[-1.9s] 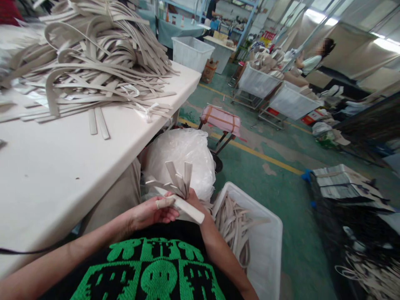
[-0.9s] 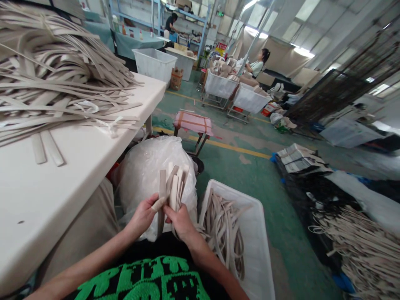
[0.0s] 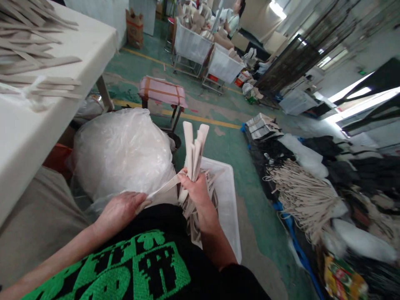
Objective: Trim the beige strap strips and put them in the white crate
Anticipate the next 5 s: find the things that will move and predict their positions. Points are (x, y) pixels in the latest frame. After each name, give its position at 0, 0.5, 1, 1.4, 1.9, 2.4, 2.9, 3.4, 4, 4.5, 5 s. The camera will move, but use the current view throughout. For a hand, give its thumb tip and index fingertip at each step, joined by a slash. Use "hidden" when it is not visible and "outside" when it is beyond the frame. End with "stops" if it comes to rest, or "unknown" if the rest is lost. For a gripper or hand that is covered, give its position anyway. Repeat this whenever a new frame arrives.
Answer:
bundle of beige strap strips: (194, 160) (275, 169) (214, 175) (187, 171) (142, 163) (136, 144) (121, 153) (147, 162) (150, 187) (139, 176) (139, 174)
beige strap strip: (161, 191) (224, 183) hidden hidden hidden hidden hidden hidden hidden hidden hidden
clear plastic sleeve: hidden hidden hidden hidden (97, 190) (106, 185) (114, 192) (83, 170) (81, 154) (94, 162) (94, 164)
left hand: (153, 205)/(143, 208) (124, 193)/(121, 192) (135, 185)/(133, 179) (122, 184)/(123, 187) (67, 201)/(81, 186) (82, 212)/(96, 195) (117, 206)/(114, 207) (91, 174)/(96, 179) (90, 151)/(92, 157) (105, 164)/(105, 169) (108, 165)/(104, 171)
right hand: (176, 175)/(178, 178) (253, 175)/(256, 176) (210, 187)/(208, 185) (178, 185)/(172, 187) (128, 185)/(121, 183) (113, 170)/(115, 168) (118, 177)/(116, 175) (141, 172)/(136, 178) (141, 204)/(146, 219) (129, 194)/(136, 203) (131, 191)/(138, 200)

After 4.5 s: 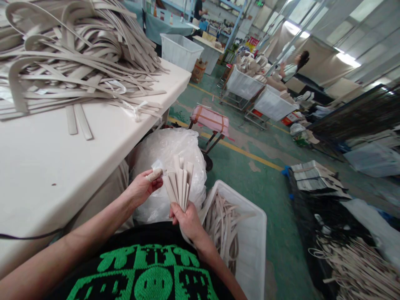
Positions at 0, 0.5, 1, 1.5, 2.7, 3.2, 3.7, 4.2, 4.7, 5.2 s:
bundle of beige strap strips: (181, 190) (181, 188) (182, 193) (186, 196) (177, 187) (183, 193) (173, 195) (174, 189) (182, 189) (181, 185)
beige strap strip: hidden hidden (167, 196) (168, 196) (167, 184) (165, 185) (159, 191) (158, 186) (165, 190) (167, 195)
clear plastic sleeve: (157, 167) (155, 168) (153, 168) (151, 159) (161, 172) (153, 161) (151, 180) (150, 176) (148, 174) (154, 181)
left hand: (164, 171)/(160, 174) (164, 172)/(159, 175) (161, 174)/(159, 176) (166, 184)/(165, 187) (167, 183)/(166, 182) (165, 181)/(164, 176) (167, 197)/(166, 195) (164, 192)/(161, 192) (163, 187)/(156, 187) (164, 192)/(159, 191)
right hand: (171, 203)/(171, 214) (172, 201)/(173, 211) (172, 206)/(170, 217) (176, 203)/(174, 210) (174, 199)/(173, 205) (176, 204)/(177, 213) (171, 206)/(171, 211) (172, 203)/(172, 208) (174, 203)/(175, 211) (177, 201)/(177, 207)

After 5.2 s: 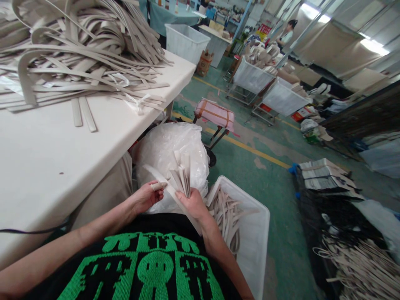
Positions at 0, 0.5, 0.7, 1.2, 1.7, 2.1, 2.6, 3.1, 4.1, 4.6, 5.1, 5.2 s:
bundle of beige strap strips: (182, 178) (176, 180) (179, 182) (175, 181) (170, 186) (205, 199) (189, 179) (215, 168) (309, 216) (247, 222) (253, 214) (261, 201)
beige strap strip: (169, 187) (165, 184) (166, 187) (171, 199) (174, 205) (165, 200) (175, 186) (171, 186) (227, 190) hidden hidden hidden
clear plastic sleeve: (156, 174) (154, 171) (153, 173) (154, 174) (158, 186) (161, 195) (174, 192) (167, 191) (222, 188) hidden hidden hidden
left hand: (166, 185)/(162, 184) (168, 188)/(163, 188) (167, 187)/(162, 186) (170, 196)/(165, 195) (173, 204)/(169, 209) (142, 162)/(150, 161) (173, 174)/(176, 172) (179, 188)/(176, 190) (168, 197)/(167, 196) (165, 205)/(163, 205) (164, 205)/(163, 202) (167, 204)/(167, 202)
right hand: (178, 193)/(178, 200) (174, 192)/(174, 196) (177, 195)/(177, 200) (169, 189)/(165, 182) (169, 190)/(167, 193) (194, 213)/(193, 218) (176, 190)/(177, 199) (196, 175)/(194, 171) (275, 207)/(273, 207) (252, 228)/(250, 226) (250, 222)/(248, 219) (252, 211)/(246, 206)

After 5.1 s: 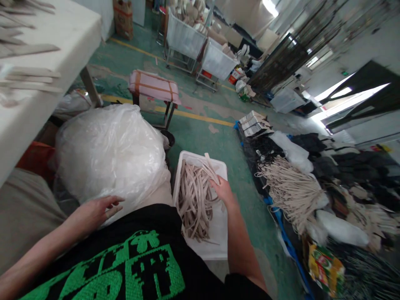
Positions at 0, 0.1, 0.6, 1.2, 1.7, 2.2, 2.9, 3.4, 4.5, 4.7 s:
bundle of beige strap strips: (211, 172) (213, 160) (126, 164) (124, 167) (142, 164) (152, 162) (152, 164) (138, 155) (120, 139) (110, 139)
beige strap strip: hidden hidden hidden hidden (132, 168) (143, 168) (143, 169) (128, 162) (101, 152) (87, 155)
clear plastic sleeve: hidden hidden hidden hidden hidden hidden hidden (65, 170) (90, 170) (102, 176)
left hand: (122, 206)/(123, 203) (125, 204)/(126, 201) (108, 175)/(109, 170) (114, 170)/(104, 169) (113, 171)/(115, 177) (120, 202)/(127, 197) (120, 177)/(122, 178) (67, 170)/(71, 168) (71, 185)/(87, 173) (106, 181)/(111, 171)
right hand: (210, 179)/(209, 177) (208, 171)/(204, 168) (114, 176)/(118, 190) (114, 184)/(115, 187) (133, 172)/(133, 183) (145, 171)/(142, 178) (144, 173)/(139, 182) (130, 165)/(121, 177) (108, 160)/(102, 165) (98, 164)/(98, 172)

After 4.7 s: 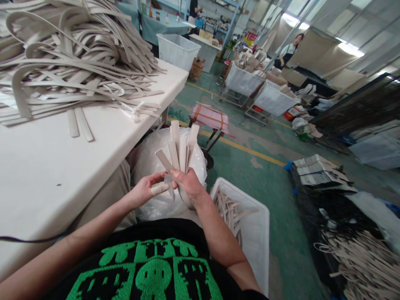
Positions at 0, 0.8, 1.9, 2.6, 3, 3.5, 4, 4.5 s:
bundle of beige strap strips: (182, 155) (196, 144) (183, 188) (183, 179) (183, 180) (177, 183) (173, 185) (176, 182)
beige strap strip: (166, 163) (183, 148) (171, 195) (176, 193) (175, 188) (166, 184) (161, 178) (162, 179)
clear plastic sleeve: (168, 180) (166, 193) (166, 177) (169, 180) (165, 165) (153, 152) (152, 161) (154, 167)
left hand: (168, 185)/(171, 178) (168, 198)/(168, 202) (165, 173)/(166, 175) (174, 180)/(173, 185) (176, 179)/(178, 190) (166, 174)/(168, 181) (169, 182)/(170, 191) (167, 180)/(168, 189)
right hand: (170, 171)/(166, 176) (185, 154)/(181, 155) (177, 202)/(177, 210) (175, 190)/(174, 199) (177, 192)/(176, 200) (171, 192)/(171, 200) stops

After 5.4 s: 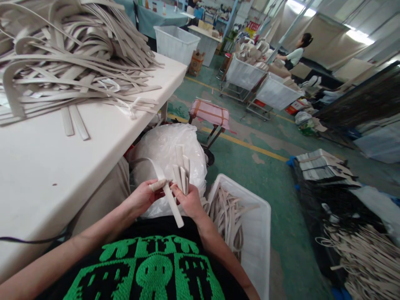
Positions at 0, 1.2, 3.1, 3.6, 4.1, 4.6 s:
bundle of beige strap strips: (182, 175) (248, 206) (272, 227) (247, 217) (192, 192) (196, 187)
beige strap strip: (168, 192) (175, 215) hidden hidden hidden hidden
clear plastic sleeve: (156, 169) (168, 207) hidden hidden hidden hidden
left hand: (167, 182)/(169, 184) (142, 167)/(151, 166) (159, 169)/(159, 169) (168, 188)/(166, 182) (184, 208)/(180, 201) (177, 197)/(175, 198)
right hand: (171, 189)/(170, 194) (220, 220)/(215, 224) (268, 230)/(262, 221) (239, 221)/(232, 216) (187, 200)/(185, 193) (186, 192)/(184, 191)

